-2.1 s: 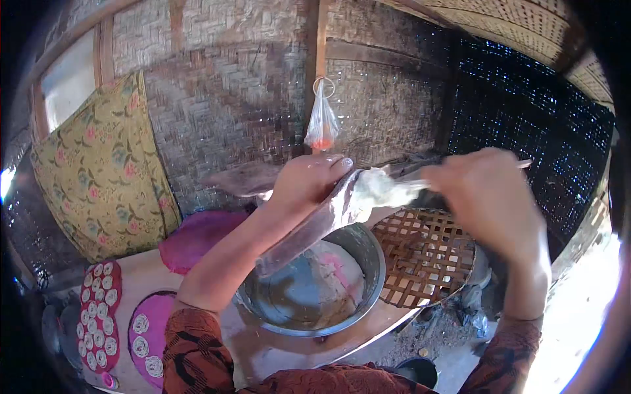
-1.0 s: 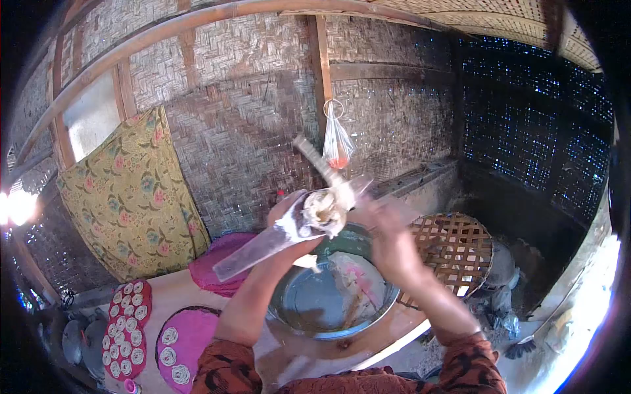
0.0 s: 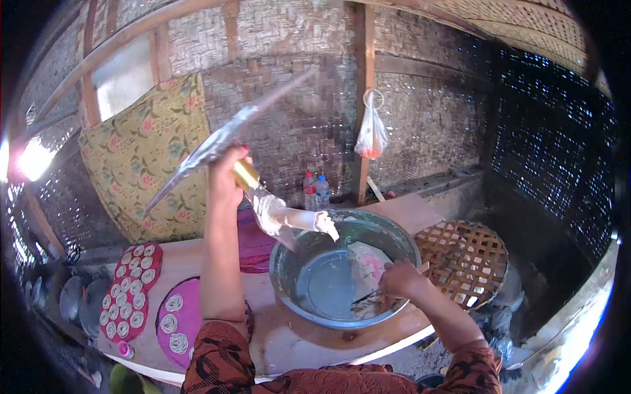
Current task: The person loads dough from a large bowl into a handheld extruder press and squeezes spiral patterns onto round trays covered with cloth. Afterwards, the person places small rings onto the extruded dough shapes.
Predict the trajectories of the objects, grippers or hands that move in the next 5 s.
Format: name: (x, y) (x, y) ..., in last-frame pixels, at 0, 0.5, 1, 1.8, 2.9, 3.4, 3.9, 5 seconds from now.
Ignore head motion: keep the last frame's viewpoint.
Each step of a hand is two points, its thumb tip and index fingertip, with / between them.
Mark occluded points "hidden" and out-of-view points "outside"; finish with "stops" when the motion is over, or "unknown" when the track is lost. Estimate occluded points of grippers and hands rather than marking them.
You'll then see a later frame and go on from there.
wooden press handle with brass barrel: (225, 143) (216, 248) (194, 315) (137, 324) (146, 290) (149, 292) (152, 284) (160, 307)
wooden press handle with plunger: (274, 217) (293, 285) (237, 289) (186, 304) (148, 275) (151, 279) (156, 273) (162, 293)
left hand: (241, 150)/(241, 147) (234, 250)/(235, 246) (209, 323)/(211, 310) (130, 336)/(149, 311) (125, 262)/(131, 258) (126, 263)/(132, 261) (129, 252)/(134, 253) (135, 270)/(141, 271)
right hand: (382, 285)/(381, 279) (316, 274)/(283, 303) (234, 315)/(254, 279) (197, 346)/(199, 356) (153, 285)/(164, 301) (158, 290)/(170, 303) (173, 288)/(184, 299) (173, 304)/(187, 323)

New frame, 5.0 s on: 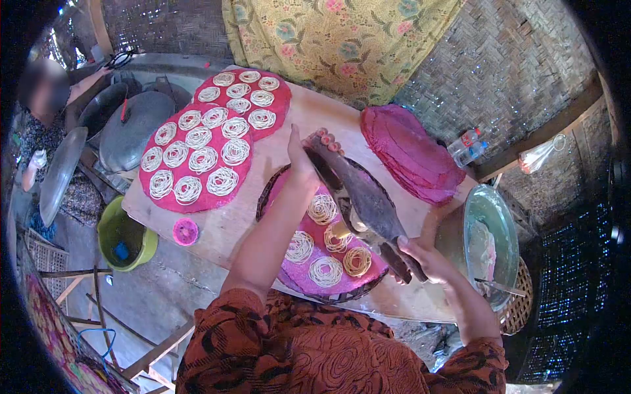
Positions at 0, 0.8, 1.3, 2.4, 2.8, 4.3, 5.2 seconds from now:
wooden press handle with brass barrel: (352, 219) (370, 197) (381, 193) (361, 171) (355, 165) (349, 281) (432, 251)
wooden press handle with plunger: (371, 202) (386, 184) (395, 179) (370, 156) (366, 148) (343, 262) (558, 288)
left hand: (297, 124)/(320, 136) (316, 116)/(336, 128) (325, 112)/(343, 125) (304, 92)/(322, 104) (293, 89)/(310, 99) (373, 287)/(378, 269) (431, 274)/(436, 253)
right hand: (405, 238)/(394, 262) (415, 205)/(401, 234) (424, 198)/(419, 224) (395, 170)/(391, 198) (395, 161)/(395, 190) (395, 246)/(401, 252) (579, 252)/(585, 238)

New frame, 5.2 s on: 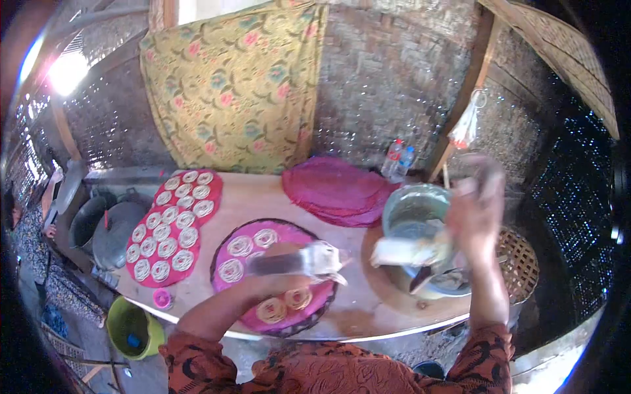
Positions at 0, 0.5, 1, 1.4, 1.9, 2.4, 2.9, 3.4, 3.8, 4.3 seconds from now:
wooden press handle with brass barrel: (311, 261) (425, 155) (441, 192) (429, 205) (455, 203) (507, 209) (489, 178) (482, 172) (471, 167) (457, 174)
wooden press handle with plunger: (458, 236) (461, 194) (450, 213) (454, 218) (459, 224) (476, 189) (478, 220) (442, 188) (426, 175) (414, 178)
long dough spatula: (498, 260) (486, 265) (459, 253) (450, 277) (505, 259) (514, 217) (521, 172) (495, 189) (491, 205) (507, 211)
left hand: (317, 280)/(320, 263) (440, 161)/(434, 153) (455, 195)/(449, 187) (440, 215)/(434, 193) (467, 213)/(462, 200) (509, 218)/(511, 196) (500, 186)/(500, 178) (485, 179)/(484, 159) (473, 162)/(469, 155) (470, 177)/(462, 166)
right hand: (461, 182)/(466, 162) (458, 250)/(458, 246) (476, 249)/(474, 250) (470, 261)/(467, 263) (526, 249)/(517, 243) (536, 233)/(536, 222) (530, 213)/(535, 196) (507, 218)/(509, 202) (512, 231)/(501, 224) (530, 232)/(529, 214)

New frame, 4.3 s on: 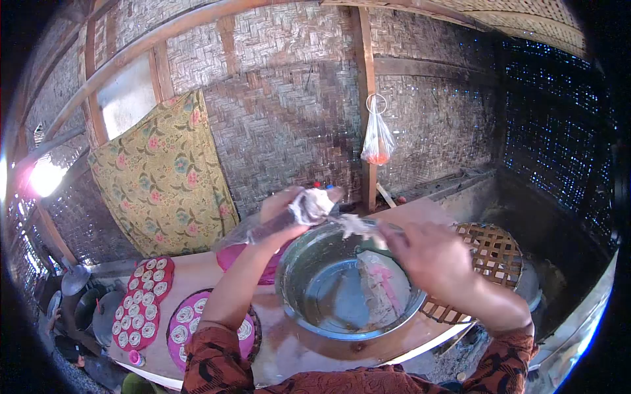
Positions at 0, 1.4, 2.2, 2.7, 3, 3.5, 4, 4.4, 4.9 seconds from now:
wooden press handle with brass barrel: (304, 210) (302, 186) (212, 286) (192, 347) (158, 336) (192, 340) (172, 310) (179, 268) (201, 271)
wooden press handle with plunger: (242, 234) (246, 239) (289, 339) (193, 313) (157, 318) (210, 324) (219, 295) (185, 248) (204, 257)
long dough spatula: (370, 231) (346, 237) (393, 297) stops
left hand: (320, 207)/(313, 198) (315, 183)/(304, 173) (220, 285)/(225, 277) (198, 348)/(196, 336) (163, 366)/(173, 351) (189, 364)/(201, 354) (137, 249)/(168, 238) (158, 214)/(177, 212) (182, 245)/(187, 239)
right hand: (410, 248)/(390, 227) (377, 268)/(369, 246) (299, 307)/(259, 329) (194, 343)/(188, 300) (151, 351)/(167, 309) (221, 352)/(216, 350) (228, 322)/(201, 337) (199, 268)/(202, 288) (203, 265)/(217, 277)

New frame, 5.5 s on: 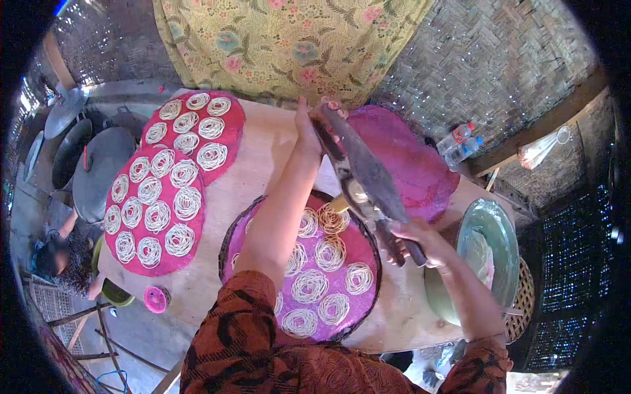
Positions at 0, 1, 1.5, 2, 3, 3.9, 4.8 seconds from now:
wooden press handle with brass barrel: (352, 195) (150, 298) outside outside (300, 155) (299, 167) (299, 167)
wooden press handle with plunger: (370, 175) (156, 260) (161, 393) outside (282, 152) (279, 172) (279, 172)
round tray with pink cloth and white spirals: (304, 268) (304, 268) (302, 270) (339, 278) (327, 284) stops
right hand: (395, 224)/(388, 239) (390, 251)/(391, 248) (389, 258)/(377, 260) (415, 286)/(407, 278) (286, 185)/(294, 175) outside outside

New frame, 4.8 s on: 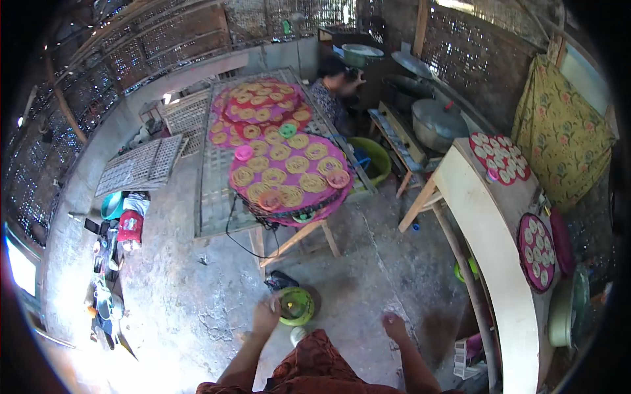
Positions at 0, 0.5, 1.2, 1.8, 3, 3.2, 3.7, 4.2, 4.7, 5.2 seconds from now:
pink cloth with yellow spirals: (289, 171) (289, 171) (289, 171) (289, 171) (289, 171) (289, 171) (289, 171) (287, 169) (283, 147) (229, 102)
orange plastic ring: (269, 200) (272, 200) (243, 155) (231, 141) hidden hidden hidden hidden hidden hidden
orange plastic ring: (337, 178) (336, 177) (317, 125) (303, 87) (503, 177) (504, 180) (493, 166) stops
pink plastic ring: (244, 153) (244, 153) (243, 147) (236, 137) (319, 116) hidden hidden hidden hidden hidden
green plastic ring: (288, 130) (288, 130) (286, 130) (294, 108) hidden hidden hidden hidden hidden hidden
left hand: (279, 304)/(277, 298) (276, 201)/(269, 177) (259, 146)/(249, 135) (248, 128)/(237, 116) (345, 118)/(342, 96) (287, 125)/(281, 115) (227, 181)/(221, 179) (232, 171)/(230, 172) (226, 148)/(225, 153) (178, 113)/(177, 114)
right hand: (383, 318)/(383, 318) (326, 176)/(329, 166) (288, 127)/(280, 116) (297, 97)/(297, 89) (499, 181)/(503, 181) (514, 182)/(522, 185) (341, 131)/(339, 126) (328, 138)/(328, 138) (316, 115)/(317, 116) (302, 107)/(302, 106)

